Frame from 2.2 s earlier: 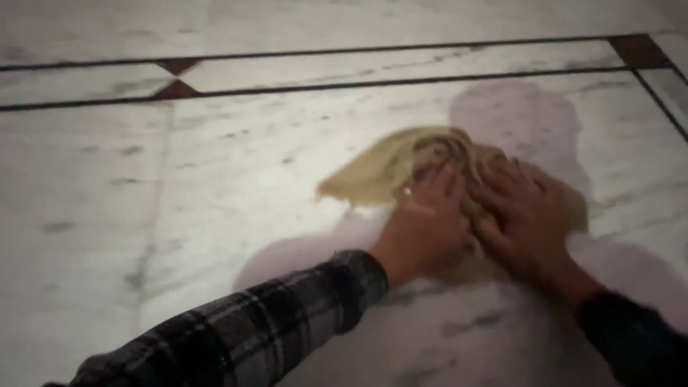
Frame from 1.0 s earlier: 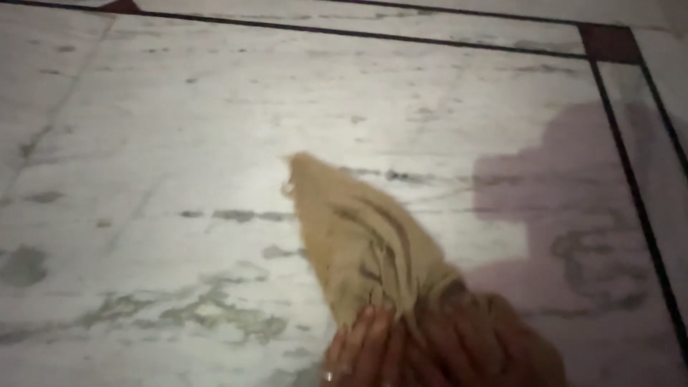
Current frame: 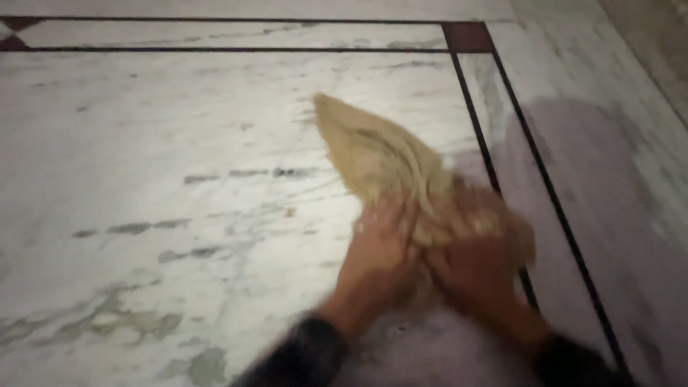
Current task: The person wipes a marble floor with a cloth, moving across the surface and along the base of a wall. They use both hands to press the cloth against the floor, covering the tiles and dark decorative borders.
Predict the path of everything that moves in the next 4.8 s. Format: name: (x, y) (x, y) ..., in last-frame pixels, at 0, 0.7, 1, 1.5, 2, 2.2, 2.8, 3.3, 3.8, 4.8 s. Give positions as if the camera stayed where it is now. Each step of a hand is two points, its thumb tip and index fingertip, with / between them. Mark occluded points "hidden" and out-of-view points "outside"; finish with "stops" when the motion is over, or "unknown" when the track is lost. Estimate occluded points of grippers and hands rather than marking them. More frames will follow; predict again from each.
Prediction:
tan cleaning cloth: (425, 204) (492, 205) (529, 151) (586, 306) (665, 263) outside outside outside outside outside
left hand: (416, 247)/(411, 198) (492, 231)/(491, 190) (543, 174)/(533, 146) (573, 362)/(573, 302) (674, 286)/(678, 254) outside outside outside outside outside
right hand: (430, 249)/(422, 216) (501, 240)/(497, 210) (545, 179)/(539, 151) (576, 363)/(574, 325) (680, 296)/(684, 263) outside (683, 330)/outside outside outside outside

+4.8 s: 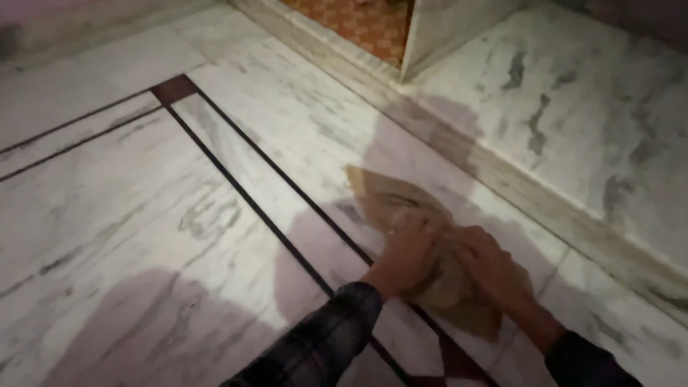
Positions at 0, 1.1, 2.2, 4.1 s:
tan cleaning cloth: (439, 249) (547, 156) (552, 130) (593, 87)
left hand: (435, 242)/(438, 214) (553, 133)/(560, 113) (576, 100)/(591, 84) (592, 70)/(598, 51)
right hand: (458, 245)/(453, 233) (564, 151)/(573, 126) (561, 117)/(589, 95) (586, 85)/(606, 54)

